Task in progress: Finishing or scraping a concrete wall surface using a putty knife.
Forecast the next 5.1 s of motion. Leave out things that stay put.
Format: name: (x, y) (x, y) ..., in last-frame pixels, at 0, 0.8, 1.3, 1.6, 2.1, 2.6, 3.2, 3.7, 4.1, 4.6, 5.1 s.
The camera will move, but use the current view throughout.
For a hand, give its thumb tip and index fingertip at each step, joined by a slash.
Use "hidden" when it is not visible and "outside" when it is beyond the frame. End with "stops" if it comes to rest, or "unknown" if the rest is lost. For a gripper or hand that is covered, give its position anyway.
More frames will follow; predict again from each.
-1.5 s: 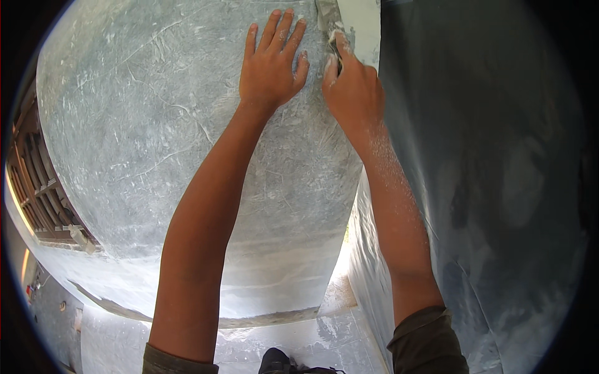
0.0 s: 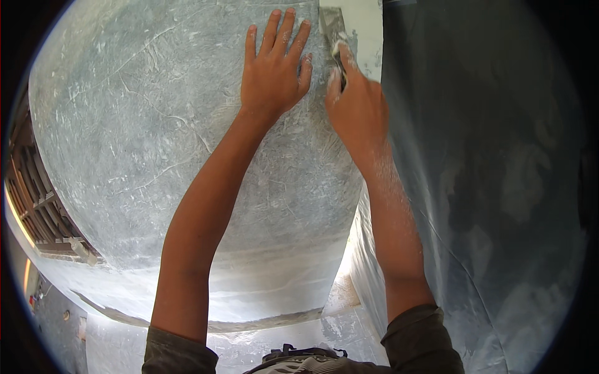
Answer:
metal putty knife: (337, 42) (330, 37) (328, 55) (328, 42) (329, 62) (333, 42) (327, 64) (332, 47) (333, 39) (330, 38) (327, 54)
right hand: (334, 80)/(339, 54) (331, 79)/(337, 52) (329, 93)/(335, 65) (331, 85)/(335, 56) (330, 95)/(334, 67) (333, 84)/(337, 57) (329, 99)/(334, 70) (332, 90)/(338, 61) (332, 84)/(337, 55) (330, 78)/(338, 48) (328, 86)/(334, 58)

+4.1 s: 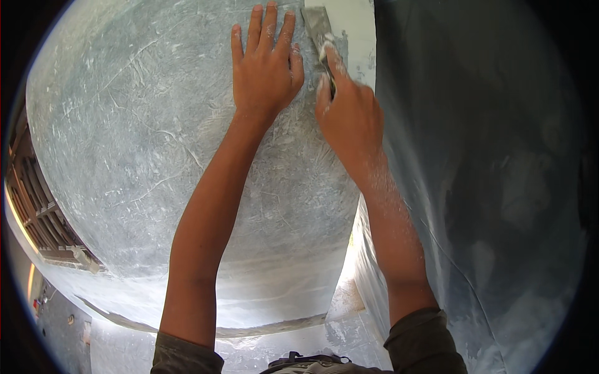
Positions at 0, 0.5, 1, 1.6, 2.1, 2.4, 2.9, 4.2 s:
metal putty knife: (324, 41) (321, 40) (318, 57) (322, 21) (316, 43) (319, 25) (312, 45) (322, 35)
right hand: (324, 90)/(330, 58) (322, 83)/(330, 50) (320, 92)/(326, 62) (324, 66)/(328, 36) (320, 82)/(325, 52) (320, 66)/(325, 36) (316, 83)/(320, 53) (320, 75)/(326, 46)

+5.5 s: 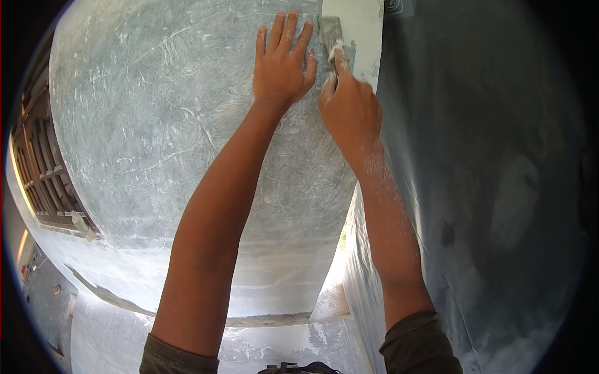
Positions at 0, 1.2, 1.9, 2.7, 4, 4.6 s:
metal putty knife: (335, 48) (329, 59) (332, 56) (330, 62) (337, 28) (334, 36)
right hand: (331, 80)/(340, 56) (327, 89)/(337, 64) (330, 86)/(337, 62) (329, 94)/(336, 69) (331, 62)/(340, 40) (331, 67)/(338, 45)

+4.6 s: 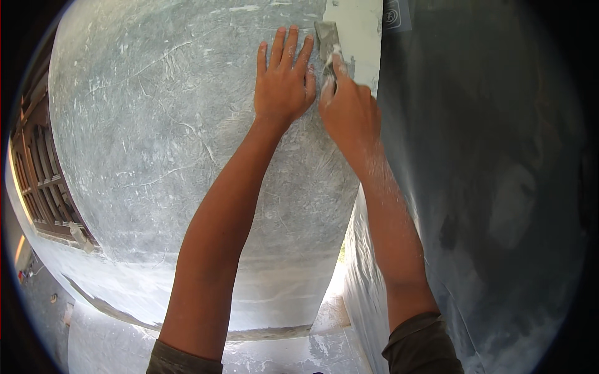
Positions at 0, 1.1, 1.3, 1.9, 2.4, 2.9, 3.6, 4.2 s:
metal putty knife: (331, 52) (329, 51) (331, 37) (335, 26) (329, 34) (330, 70) (329, 61) (336, 48)
right hand: (329, 83)/(335, 61) (329, 75)/(334, 53) (330, 67)/(336, 43) (330, 60)/(337, 39) (328, 70)/(335, 46) (327, 100)/(333, 76) (329, 91)/(335, 67) (333, 88)/(338, 61)

